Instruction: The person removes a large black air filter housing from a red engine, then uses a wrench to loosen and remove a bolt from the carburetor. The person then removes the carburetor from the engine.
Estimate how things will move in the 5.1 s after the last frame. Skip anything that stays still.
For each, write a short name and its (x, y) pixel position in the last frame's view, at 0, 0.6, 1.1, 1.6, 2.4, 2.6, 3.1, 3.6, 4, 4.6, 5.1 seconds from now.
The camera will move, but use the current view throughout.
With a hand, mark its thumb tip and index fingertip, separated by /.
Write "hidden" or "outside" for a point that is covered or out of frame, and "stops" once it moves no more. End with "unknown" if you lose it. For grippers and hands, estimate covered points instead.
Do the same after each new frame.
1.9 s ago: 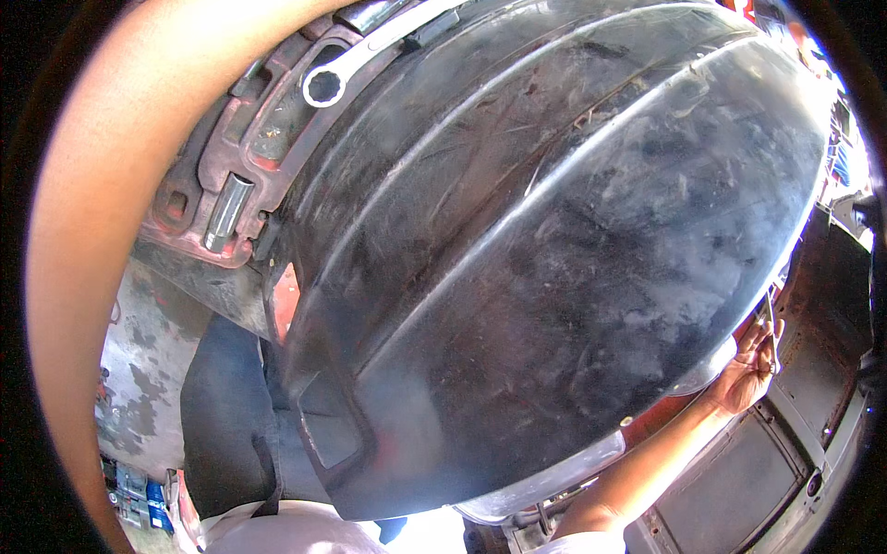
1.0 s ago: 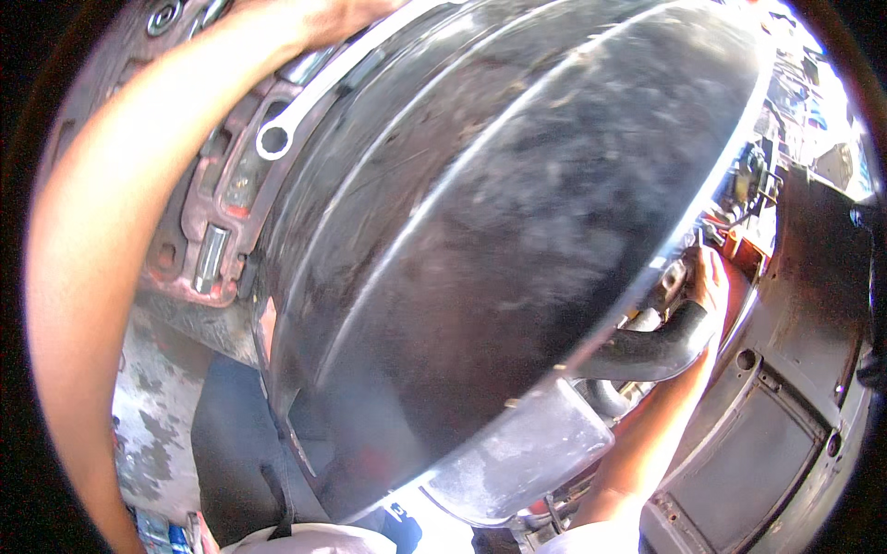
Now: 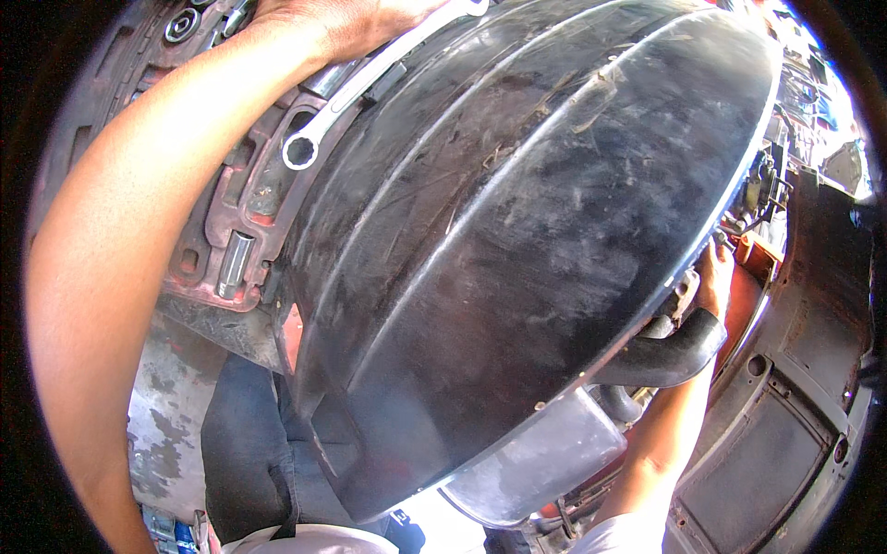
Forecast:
small steel combination wrench: (721, 240) (770, 288) (822, 364) (800, 437) hidden hidden hidden hidden hidden hidden hidden
left hand: outside outside outside (775, 487)/(730, 456) (665, 129)/(655, 116) (673, 132)/(661, 109) (684, 135)/(668, 101) (684, 134)/(667, 105) (685, 140)/(669, 115) (685, 141)/(674, 122) (674, 149)/(665, 130)
right hand: (706, 229)/(700, 228) (763, 315)/(749, 315) (821, 380)/(815, 339) (654, 513)/(644, 482) (602, 434)/(631, 426) (605, 437)/(628, 425) (602, 436)/(627, 425) (603, 438)/(625, 425) (602, 439)/(626, 425) stops

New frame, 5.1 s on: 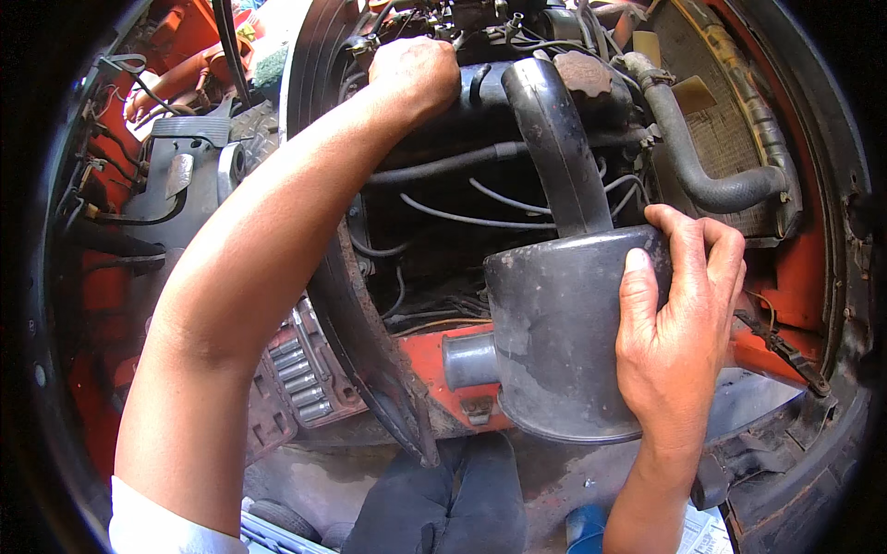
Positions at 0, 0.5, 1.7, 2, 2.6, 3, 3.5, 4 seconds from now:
left hand: (441, 70)/(433, 71) (449, 64)/(438, 69) (427, 75)/(415, 77) (424, 52)/(418, 50) (428, 57)/(406, 47) (430, 53)/(415, 54) (443, 56)/(434, 52) (411, 35)/(396, 43)
right hand: (638, 261)/(662, 211) (643, 259)/(659, 212) (651, 261)/(665, 215) (641, 264)/(662, 218) (650, 264)/(661, 217) (656, 263)/(664, 217) stops

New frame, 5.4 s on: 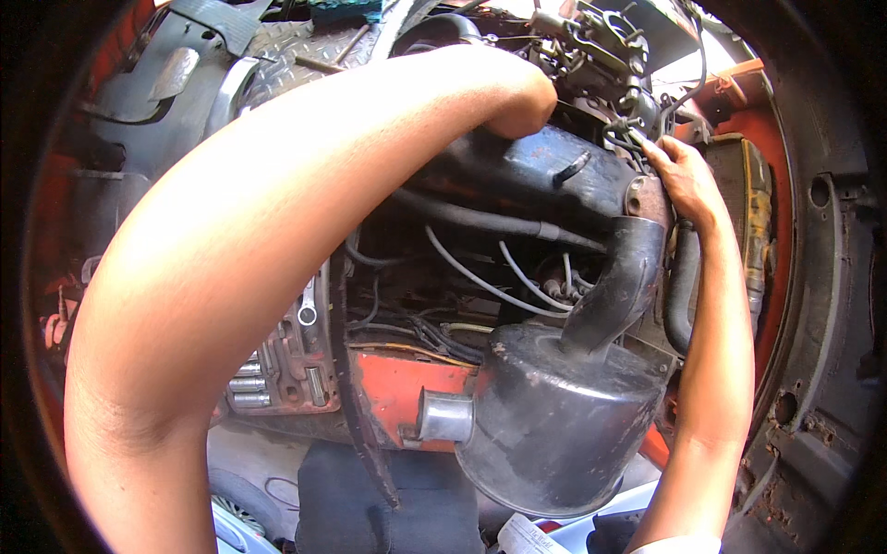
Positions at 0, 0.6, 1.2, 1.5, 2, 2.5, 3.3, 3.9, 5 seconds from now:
small steel combination wrench: (638, 137) (642, 120) (657, 135) (720, 118) (763, 147) (645, 122) hidden hidden hidden
left hand: (517, 122)/(498, 118) (500, 89)/(501, 79) (514, 109)/(507, 110) (508, 104)/(496, 105) (522, 106)/(515, 108) (526, 105)/(515, 103) (608, 130)/(609, 127) (534, 110)/(515, 110) (499, 71)/(491, 76)
right hand: (644, 144)/(654, 164) (631, 124)/(631, 126) (663, 137)/(670, 142) (742, 152)/(727, 127) (754, 142)/(747, 131) (654, 131)/(651, 129) (625, 149)/(626, 161) (641, 141)/(634, 131) (646, 147)/(637, 138)

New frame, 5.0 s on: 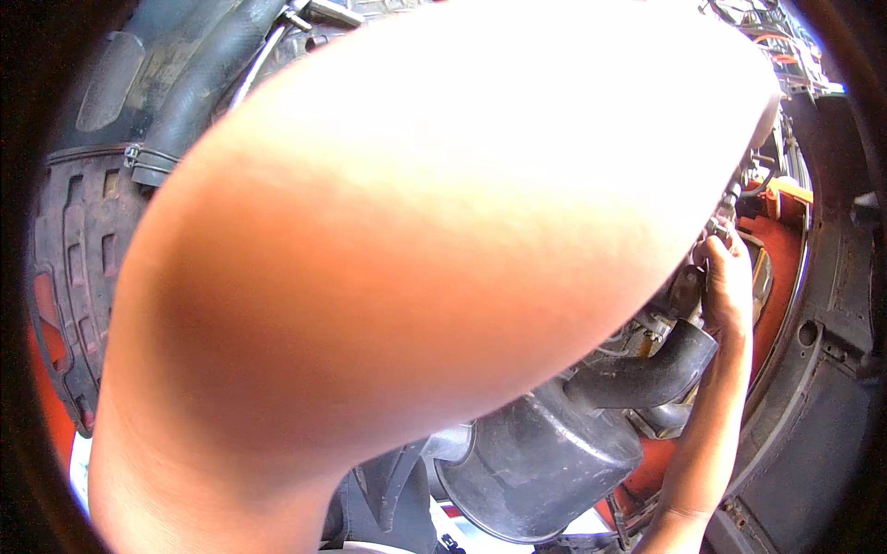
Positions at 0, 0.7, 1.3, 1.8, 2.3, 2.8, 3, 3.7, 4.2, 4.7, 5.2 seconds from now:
small steel combination wrench: hidden (776, 275) (722, 257) (760, 254) (709, 219) (731, 223) (754, 223) hidden hidden hidden hidden
left hand: (646, 113)/(626, 106) (686, 77)/(667, 75) (710, 50)/(693, 51) (733, 36)/(718, 37) outside (209, 148)/(229, 127) (187, 176)/(199, 136) unknown
right hand: (703, 236)/(697, 221) (779, 328)/(767, 329) (724, 266)/(720, 261) (766, 299)/(756, 294) (736, 266)/(733, 226) (717, 227)/(711, 204) (743, 225)/(742, 206) (692, 250)/(681, 220) (693, 233)/(680, 209) (689, 225)/(671, 197) (694, 226)/(674, 200)

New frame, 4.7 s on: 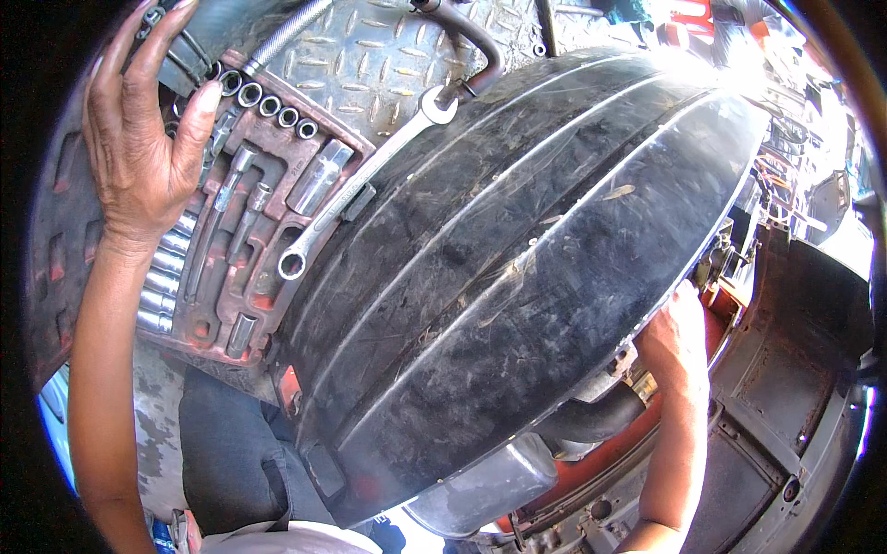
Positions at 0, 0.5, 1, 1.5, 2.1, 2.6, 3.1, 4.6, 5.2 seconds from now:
right hand: (646, 303)/(640, 275) (650, 306)/(644, 281) (656, 309)/(650, 297) (646, 324)/(640, 313) (665, 306)/(664, 293) (650, 294)/(656, 264) (640, 292)/(641, 269) (643, 263)/(643, 249) (639, 276)/(647, 254)

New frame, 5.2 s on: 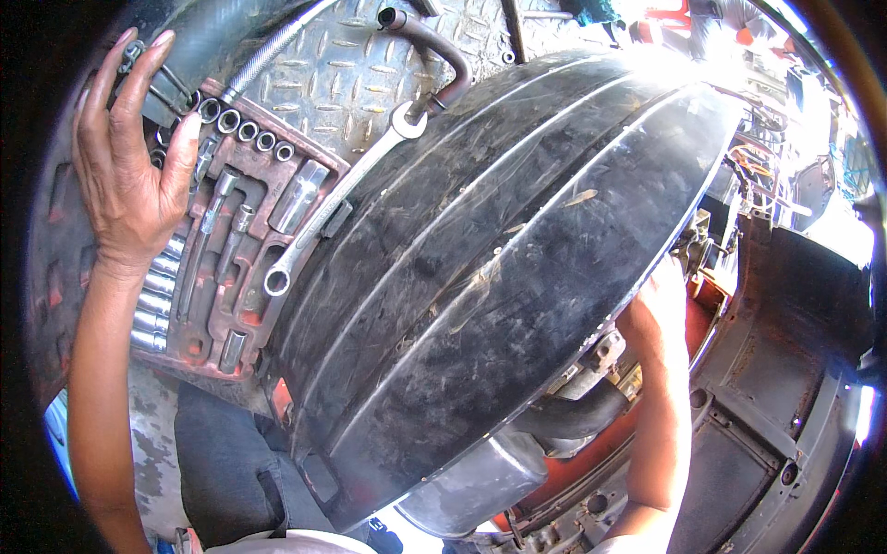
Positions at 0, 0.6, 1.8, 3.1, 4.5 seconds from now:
small steel combination wrench: hidden (624, 315) (630, 359) hidden hidden
right hand: (618, 273)/(625, 251) (632, 305)/(625, 288) (624, 337)/(626, 308) (624, 270)/(624, 254) (634, 270)/(638, 250)

